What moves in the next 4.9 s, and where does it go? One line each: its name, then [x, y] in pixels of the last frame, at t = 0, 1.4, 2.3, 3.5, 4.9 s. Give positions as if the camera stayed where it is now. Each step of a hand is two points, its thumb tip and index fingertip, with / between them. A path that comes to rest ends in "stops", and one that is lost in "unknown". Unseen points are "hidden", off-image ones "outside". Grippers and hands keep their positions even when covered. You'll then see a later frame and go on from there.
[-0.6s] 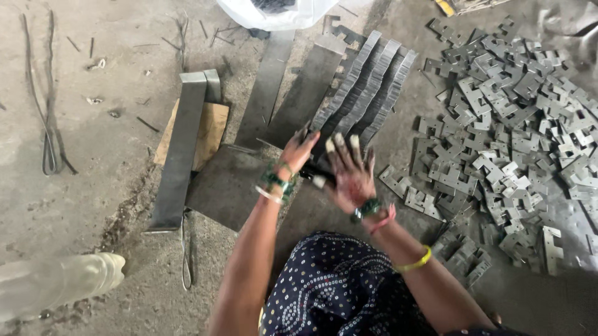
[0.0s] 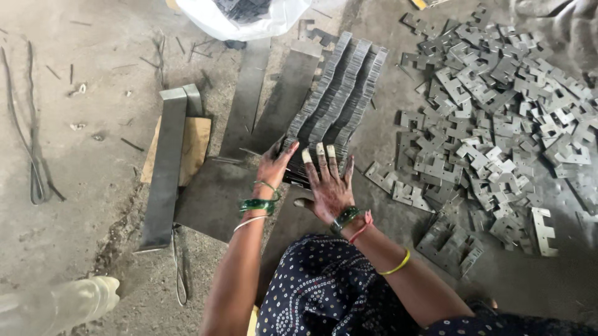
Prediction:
row of stacked E-shaped metal laminations: [335, 107] [325, 119] [329, 115] [318, 115] [324, 118]
wide dark metal strip with bent ends: [285, 99] [285, 99] [285, 99] [285, 99] [264, 104]
left hand: [292, 151]/[292, 147] [288, 146]/[291, 138] [283, 158]/[282, 155] [302, 174]/[305, 181] [245, 160]/[246, 170]
right hand: [296, 207]/[309, 161] [333, 163]/[357, 149] [295, 205]/[311, 156] [383, 159]/[391, 144] [461, 219]/[445, 192]

